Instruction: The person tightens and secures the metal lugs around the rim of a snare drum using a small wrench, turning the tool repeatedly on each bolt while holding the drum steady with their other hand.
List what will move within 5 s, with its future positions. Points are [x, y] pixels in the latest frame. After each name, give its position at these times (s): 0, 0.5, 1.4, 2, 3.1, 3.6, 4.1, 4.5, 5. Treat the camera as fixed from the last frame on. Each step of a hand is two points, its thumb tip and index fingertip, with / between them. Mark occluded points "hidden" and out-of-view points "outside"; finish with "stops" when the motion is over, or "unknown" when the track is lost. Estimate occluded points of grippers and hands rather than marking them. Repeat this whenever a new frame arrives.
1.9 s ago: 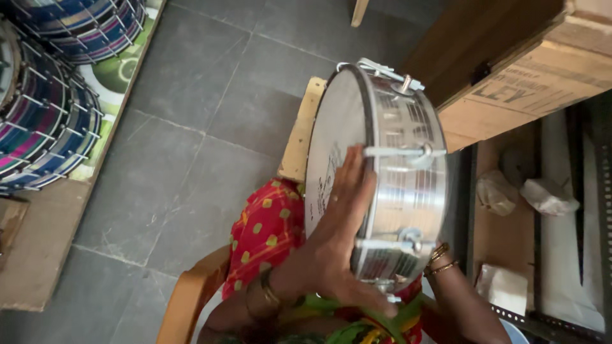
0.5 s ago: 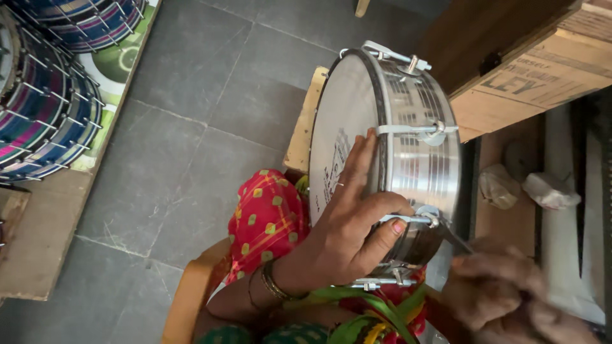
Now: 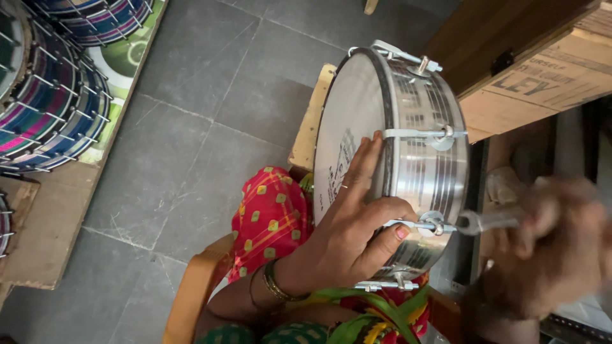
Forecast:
silver snare drum: [390, 162] [396, 163] [402, 159] [409, 162] [411, 159] [404, 160] [407, 165] [408, 159] [402, 161]
small metal wrench: [502, 219] [484, 182] [497, 252] [502, 228] [490, 231] [492, 236] [523, 213] [485, 279] [479, 254]
left hand: [401, 230]/[406, 217] [405, 228]/[411, 216] [405, 227]/[412, 214] [402, 221]/[412, 211] [406, 225]/[418, 216] [403, 217]/[415, 204] [401, 235]/[412, 224] [403, 225]/[413, 214] [402, 238]/[414, 231]
right hand: [565, 210]/[547, 201] [513, 152]/[514, 132] [501, 258]/[526, 238] [568, 213]/[578, 189] [516, 226]/[539, 197] [558, 239]/[580, 222] [538, 175]/[543, 168] [458, 291]/[472, 284] [495, 279]/[504, 252]

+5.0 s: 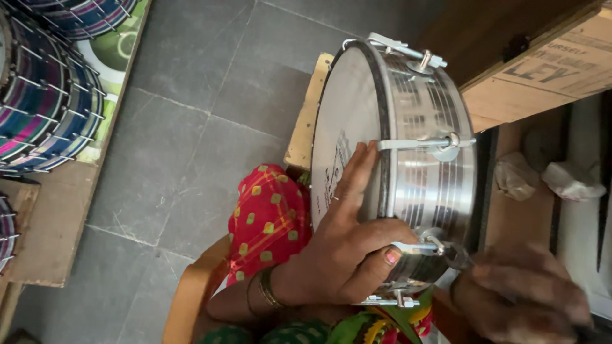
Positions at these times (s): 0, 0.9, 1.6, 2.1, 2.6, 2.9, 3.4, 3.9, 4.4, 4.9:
small metal wrench: [473, 268] [499, 223] [483, 246] [473, 206] [475, 260] [474, 250] [500, 269] [479, 258] [496, 249] [476, 244]
left hand: [392, 250]/[405, 240] [389, 250]/[402, 240] [389, 232]/[401, 222] [392, 238]/[405, 224] [392, 243]/[403, 232] [394, 252]/[406, 242] [394, 245]/[406, 232] [394, 247]/[407, 235] [395, 244]/[406, 231] [394, 249]/[408, 235]
right hand: [490, 296]/[501, 266] [539, 189]/[549, 169] [516, 244]/[531, 218] [499, 147]/[498, 138] [472, 261]/[472, 247] [506, 208]/[506, 189] [471, 265]/[479, 248] [488, 271]/[478, 250] [482, 217]/[490, 200] [514, 201]/[506, 187]

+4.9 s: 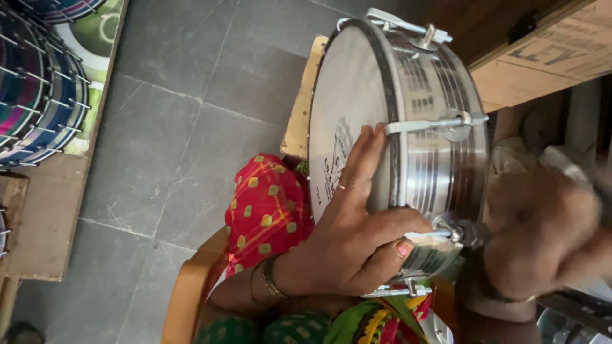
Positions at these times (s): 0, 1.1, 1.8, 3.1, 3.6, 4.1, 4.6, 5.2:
silver snare drum: [398, 151] [394, 150] [404, 184] [415, 173] [411, 184] [396, 184] [390, 178] [390, 188]
small metal wrench: [486, 233] [502, 191] [495, 221] [510, 274] [545, 249] [528, 260] [524, 241] [497, 211]
left hand: [401, 240]/[415, 225] [402, 233]/[413, 220] [423, 227]/[396, 139] [415, 194]/[382, 120] [412, 208]/[379, 128] [402, 223]/[368, 175] [389, 222]/[361, 169] [385, 250]/[373, 179]
right hand: [526, 188]/[518, 173] [507, 170]/[524, 157] [532, 162]/[536, 154] [580, 299]/[561, 254] [538, 236]/[573, 226] outside/[568, 272] outside/[555, 247] [603, 242]/[569, 214]

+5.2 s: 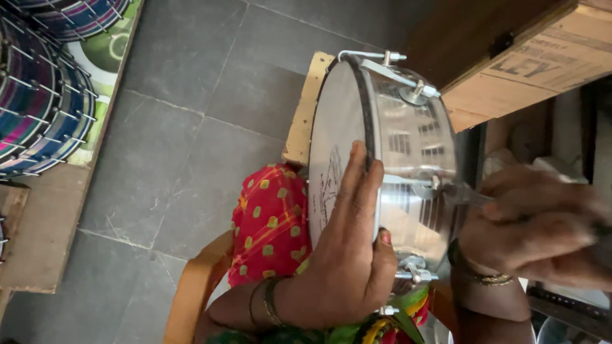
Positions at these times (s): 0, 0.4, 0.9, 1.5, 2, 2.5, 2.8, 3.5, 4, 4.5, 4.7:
small metal wrench: [483, 201] [455, 148] [472, 188] [473, 191] [497, 157] [457, 140] [490, 169] [503, 167] [453, 134] [478, 178] [471, 161]
left hand: [381, 237]/[369, 171] [378, 247]/[366, 183] [379, 240]/[368, 177] [375, 238]/[363, 173] [377, 237]/[367, 171] [380, 239]/[369, 172] [376, 233]/[367, 165] [379, 231]/[370, 164] [378, 230]/[371, 161] stops
right hand: [577, 224]/[546, 200] [465, 94]/[460, 93] [513, 132]/[521, 112] [545, 144]/[549, 117] [532, 87]/[533, 68] [468, 76]/[463, 67] [547, 131]/[563, 99] [560, 93]/[552, 78] [461, 72]/[458, 65] [535, 141]/[561, 113] [522, 113]/[527, 105]

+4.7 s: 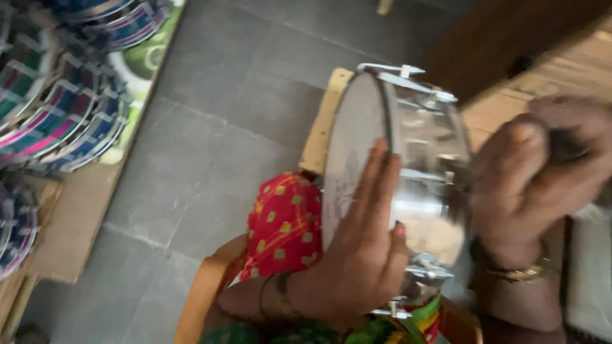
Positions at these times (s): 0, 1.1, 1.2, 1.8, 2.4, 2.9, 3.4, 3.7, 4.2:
silver snare drum: [395, 187] [347, 181] [352, 182] [403, 205] [419, 203] [409, 191] [407, 197] [406, 198] [402, 199]
small metal wrench: [488, 172] hidden hidden [500, 186] [540, 216] [492, 204] [509, 170] [493, 215] [494, 184]
left hand: [399, 229]/[390, 161] [440, 236]/[426, 165] [436, 235]/[420, 166] [408, 246]/[407, 173] [406, 245]/[405, 172] [407, 244]/[403, 175] [400, 247]/[402, 174] [402, 248]/[402, 177] [404, 255]/[405, 184]
right hand: [540, 129]/[545, 122] [349, 135]/[348, 146] [359, 134]/[355, 146] [571, 135]/[526, 152] outside/[598, 178] [561, 208]/[561, 181] [554, 116]/[536, 114] [559, 234]/[554, 224] [519, 124]/[526, 116]

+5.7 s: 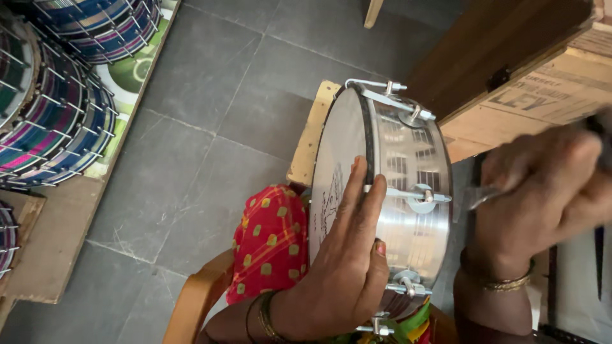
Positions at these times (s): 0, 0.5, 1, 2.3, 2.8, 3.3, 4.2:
silver snare drum: [381, 201] [381, 202] [386, 208] [384, 228] [396, 173] [395, 186] [408, 198]
small metal wrench: [497, 189] [480, 192] [516, 169] hidden hidden [458, 159] [494, 250]
left hand: [373, 248]/[375, 179] [374, 255]/[377, 188] [369, 278]/[349, 194] [345, 216]/[335, 177] [363, 167]/[356, 123] [403, 219]/[383, 135] [419, 217]/[386, 196]
right hand: [543, 130]/[555, 111] [527, 155]/[549, 131] [547, 142]/[532, 123] [412, 220]/[394, 209] [426, 176]/[395, 170] [448, 155]/[414, 132] [474, 232]/[474, 220]

